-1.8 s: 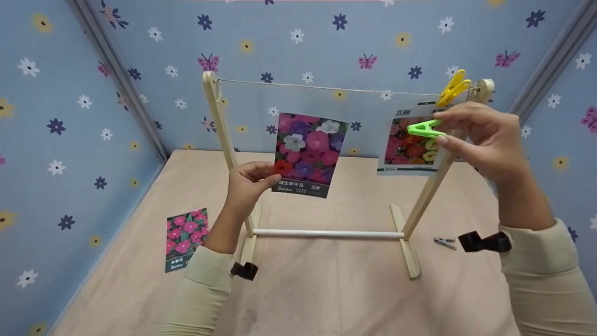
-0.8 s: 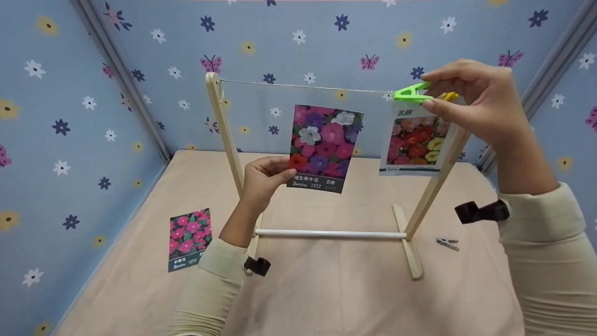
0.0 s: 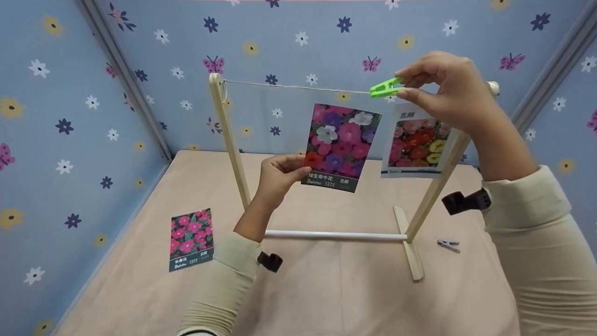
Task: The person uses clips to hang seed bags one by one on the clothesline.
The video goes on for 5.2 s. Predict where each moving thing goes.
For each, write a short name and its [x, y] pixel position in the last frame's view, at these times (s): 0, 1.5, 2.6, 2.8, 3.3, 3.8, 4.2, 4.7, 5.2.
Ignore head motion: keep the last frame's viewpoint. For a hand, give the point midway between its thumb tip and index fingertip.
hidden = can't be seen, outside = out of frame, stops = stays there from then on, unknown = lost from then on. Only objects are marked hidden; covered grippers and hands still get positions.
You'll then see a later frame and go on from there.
pink, purple and white petunia seed bag: [340, 147] [347, 138] [352, 145] [353, 143] stops
green clip: [386, 89] [374, 102] [371, 102] stops
left hand: [304, 160] [310, 151] [317, 160] [318, 161] [317, 161] [307, 164] [299, 165] [291, 174] [277, 184]
right hand: [392, 82] [374, 93] [369, 95] [374, 96] [389, 115] [398, 140] [402, 156] [411, 178] [424, 194]

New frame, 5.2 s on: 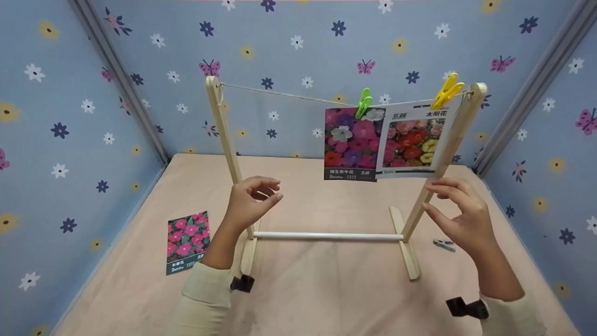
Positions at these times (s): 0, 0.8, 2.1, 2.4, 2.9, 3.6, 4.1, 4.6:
left hand: [274, 186] [242, 196] [193, 212] [184, 216] [174, 230] [167, 243] [166, 249] [173, 250]
right hand: [418, 194] [442, 213] [460, 225] [460, 227] [459, 232] [450, 239] [447, 245] [445, 244]

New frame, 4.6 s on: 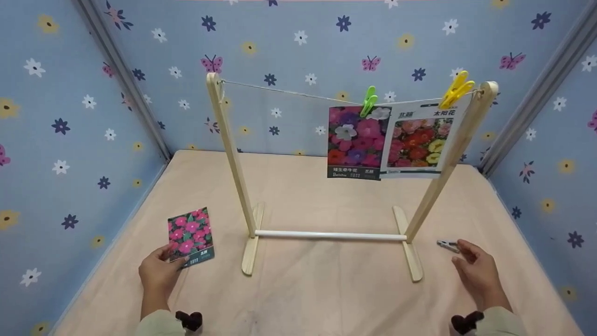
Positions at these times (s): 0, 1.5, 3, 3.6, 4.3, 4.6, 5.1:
pink periwinkle seed bag: [191, 237] [198, 240] [191, 225] [195, 212] [220, 205] [239, 205] [256, 196]
gray clip: [449, 245] [456, 245] [445, 243] [454, 234] [434, 222] [414, 218] [399, 216]
left hand: [175, 247] [177, 246] [167, 234] [175, 223] [199, 216] [215, 214] [228, 206]
right hand: [449, 245] [453, 245] [441, 243] [450, 233] [431, 221] [414, 219] [404, 215]

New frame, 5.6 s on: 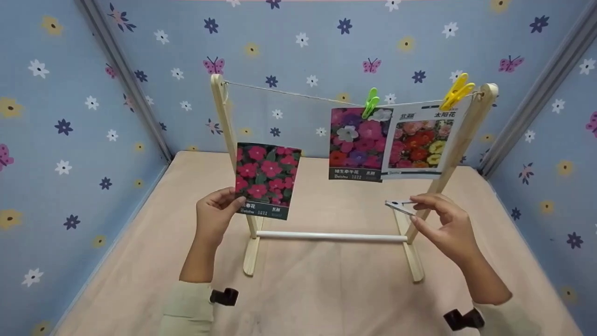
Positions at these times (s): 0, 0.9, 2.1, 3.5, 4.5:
pink periwinkle seed bag: [266, 180] [271, 157] [274, 143] [282, 143] [282, 143]
gray clip: [400, 206] [378, 177] [323, 111] [307, 100] [305, 101]
left hand: [236, 191] [240, 170] [244, 158] stops
right hand: [405, 205] [385, 173] [331, 104] [311, 92] [308, 97]

